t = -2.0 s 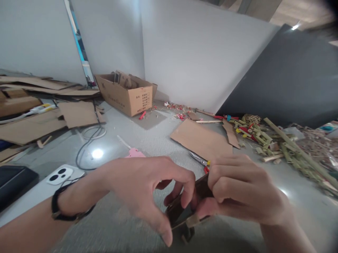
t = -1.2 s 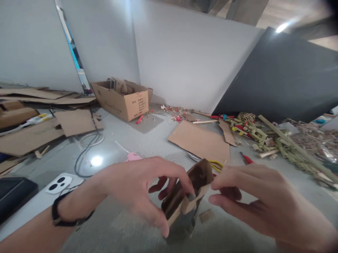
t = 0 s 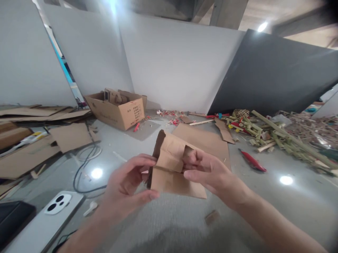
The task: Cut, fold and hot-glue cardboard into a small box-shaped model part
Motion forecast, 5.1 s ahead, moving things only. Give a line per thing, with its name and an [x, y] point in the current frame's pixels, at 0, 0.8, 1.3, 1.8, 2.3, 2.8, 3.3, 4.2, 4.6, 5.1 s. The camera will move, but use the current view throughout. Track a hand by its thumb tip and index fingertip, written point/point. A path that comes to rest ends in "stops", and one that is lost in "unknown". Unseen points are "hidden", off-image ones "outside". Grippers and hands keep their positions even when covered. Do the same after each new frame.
small folded cardboard box part: [177, 166] [178, 166] [179, 164] [180, 165] [180, 165] [180, 166] [178, 163] [168, 161] [172, 167] [175, 169]
left hand: [158, 193]/[155, 166] [164, 204]/[159, 175] [162, 202]/[159, 173] [164, 204]/[160, 176] [163, 201]/[161, 176] [162, 201]/[160, 176] [163, 190]/[159, 170] [160, 192]/[167, 196] [165, 205]/[173, 209] [166, 207]/[173, 212]
right hand: [185, 175]/[196, 166] [180, 172]/[192, 162] [182, 172]/[194, 162] [184, 172]/[199, 167] [183, 176]/[199, 169] [182, 174]/[196, 169] [178, 167]/[189, 165] [193, 189]/[179, 172] [187, 190]/[178, 187] [186, 191]/[175, 177]

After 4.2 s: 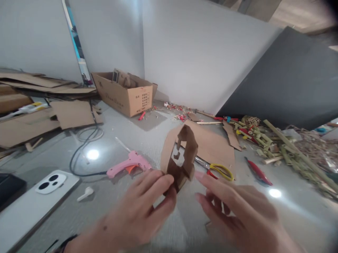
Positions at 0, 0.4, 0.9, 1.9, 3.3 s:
small folded cardboard box part: [180, 159] [182, 167] [185, 170] [185, 169] [196, 157]
left hand: [168, 193]/[175, 199] [172, 209]/[180, 215] [174, 211]/[179, 218] [173, 209]/[180, 217] [186, 187]/[190, 196]
right hand: [206, 196]/[197, 177] [198, 196]/[187, 190] [195, 196]/[183, 178] [194, 190]/[184, 179] [210, 183]/[201, 193]

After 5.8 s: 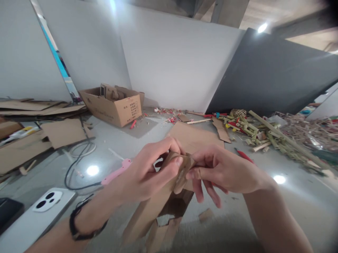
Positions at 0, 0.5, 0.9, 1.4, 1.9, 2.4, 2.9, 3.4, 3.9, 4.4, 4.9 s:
small folded cardboard box part: [163, 201] [163, 202] [162, 204] [163, 203] [164, 203] [165, 203] [166, 203] [174, 198] [180, 193] [181, 193] [184, 175]
right hand: [185, 175]/[188, 187] [184, 175]/[188, 187] [184, 175]/[186, 188] [184, 175]/[183, 191] [184, 176]/[179, 192] [184, 175]/[182, 190] [185, 174]/[191, 186] [186, 164]/[186, 167] [190, 155]/[183, 152] [194, 149]/[188, 154] [198, 155]/[204, 166]

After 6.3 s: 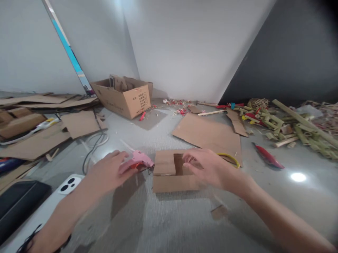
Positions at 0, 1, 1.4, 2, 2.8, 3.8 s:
pink hot glue gun: hidden [125, 148] [133, 163] [132, 164] stops
right hand: [187, 162]/[186, 164] [181, 155]/[181, 153] [181, 155]/[180, 156] [180, 157]/[179, 159] [181, 159]/[181, 161] [180, 174]/[188, 173]

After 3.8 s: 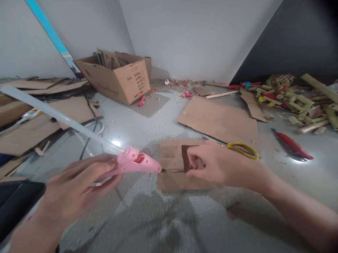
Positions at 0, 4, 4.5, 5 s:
pink hot glue gun: [131, 163] hidden [114, 158] [86, 136]

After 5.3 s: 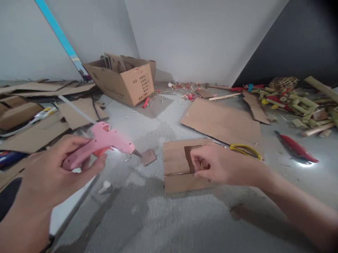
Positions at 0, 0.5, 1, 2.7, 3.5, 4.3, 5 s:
small folded cardboard box part: [189, 167] [188, 166] [189, 166] [198, 171] [191, 183] [195, 187] [196, 190]
pink hot glue gun: [104, 141] [126, 168] [119, 167] stops
left hand: [101, 151]/[90, 143] [116, 171]/[123, 168] [153, 188]/[154, 157] [171, 182]/[172, 190] [168, 182]/[169, 199] [150, 183]/[155, 175] [152, 184]/[158, 184]
right hand: [200, 174]/[205, 172] [200, 173]/[205, 172] [199, 175]/[206, 173] [179, 159]/[175, 157] [178, 164]/[177, 169] [185, 170]/[183, 180] [186, 174]/[185, 185]

